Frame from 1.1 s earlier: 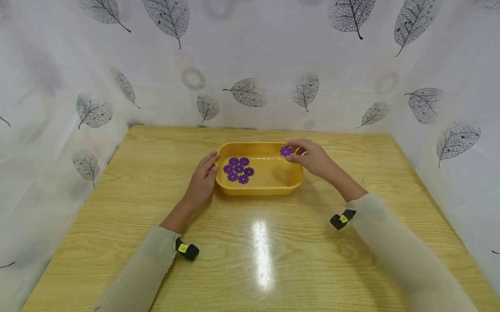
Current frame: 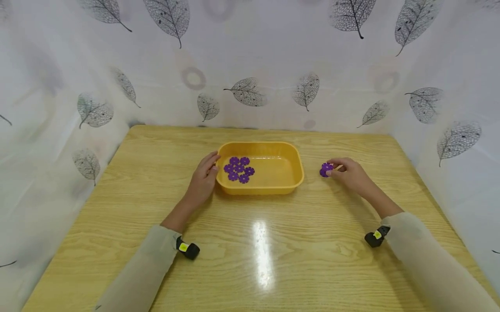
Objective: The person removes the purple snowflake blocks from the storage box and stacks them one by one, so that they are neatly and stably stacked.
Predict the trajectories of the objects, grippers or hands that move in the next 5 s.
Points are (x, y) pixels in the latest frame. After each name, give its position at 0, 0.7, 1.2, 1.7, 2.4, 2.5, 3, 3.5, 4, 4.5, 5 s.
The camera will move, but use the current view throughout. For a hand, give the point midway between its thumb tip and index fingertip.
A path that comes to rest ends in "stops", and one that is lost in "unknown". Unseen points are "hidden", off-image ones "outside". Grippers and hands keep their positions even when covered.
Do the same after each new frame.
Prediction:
right hand: (327, 166) (326, 171) (326, 172) (326, 171) (322, 153) (315, 150) (286, 151) (264, 157) (249, 165) (248, 169) (248, 171)

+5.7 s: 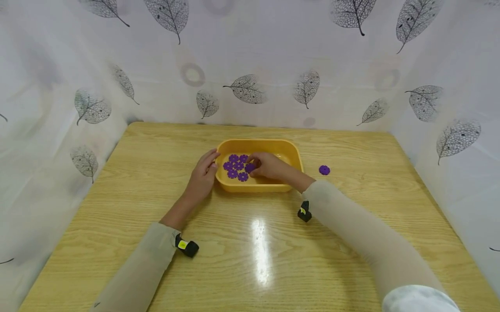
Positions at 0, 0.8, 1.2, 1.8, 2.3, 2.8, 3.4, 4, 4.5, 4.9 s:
purple snowflake block: (250, 168) (251, 157) (256, 151) (282, 142) (313, 147) (327, 158) (327, 163) stops
right hand: (247, 169) (249, 160) (254, 152) (280, 143) (311, 146) (325, 157) (326, 163) (325, 165) stops

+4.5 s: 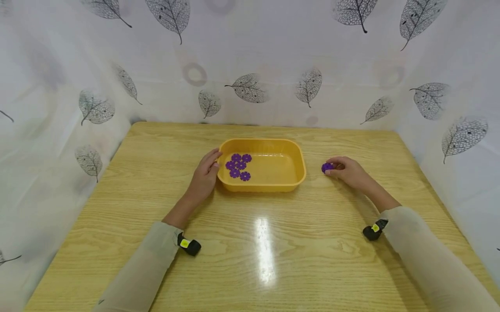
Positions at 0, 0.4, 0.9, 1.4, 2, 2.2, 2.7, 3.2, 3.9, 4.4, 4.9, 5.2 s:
right hand: (326, 166) (327, 167) (327, 168) (326, 168) (329, 157) (322, 152) (285, 150) (257, 157) (245, 173) stops

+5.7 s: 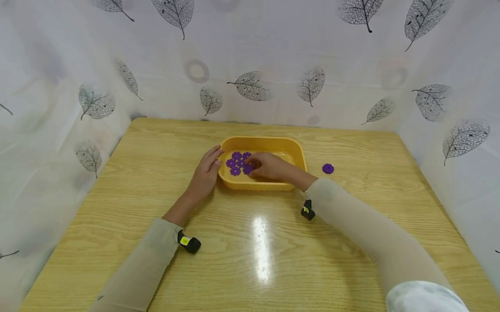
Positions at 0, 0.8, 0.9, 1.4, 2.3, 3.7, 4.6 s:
purple snowflake block: (248, 169) (260, 153) (266, 149) (308, 144) (331, 163) (328, 167) hidden
right hand: (246, 170) (259, 154) (266, 151) (307, 145) (331, 163) (331, 165) (289, 146)

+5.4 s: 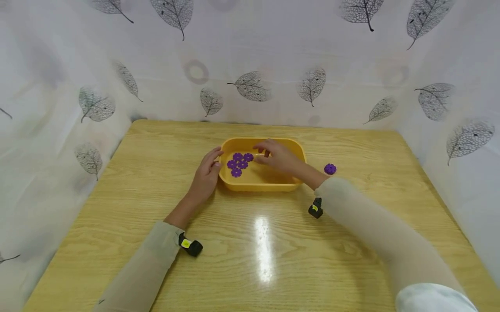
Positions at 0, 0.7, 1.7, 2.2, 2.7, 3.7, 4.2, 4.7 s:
purple snowflake block: hidden (249, 157) (251, 160) (251, 160) (252, 159) (252, 158) (257, 157) (280, 145)
right hand: (253, 154) (247, 158) (251, 161) (251, 161) (251, 160) (250, 160) (256, 158) (279, 146)

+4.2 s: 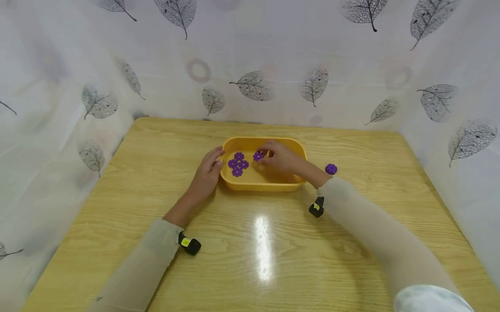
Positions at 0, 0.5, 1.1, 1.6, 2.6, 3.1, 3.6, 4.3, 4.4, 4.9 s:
purple snowflake block: (259, 156) (282, 144) (323, 148) (333, 160) (332, 166) stops
right hand: (257, 157) (280, 146) (322, 148) (333, 159) (332, 166) (332, 167) (337, 160) (308, 146) (300, 147) (265, 152)

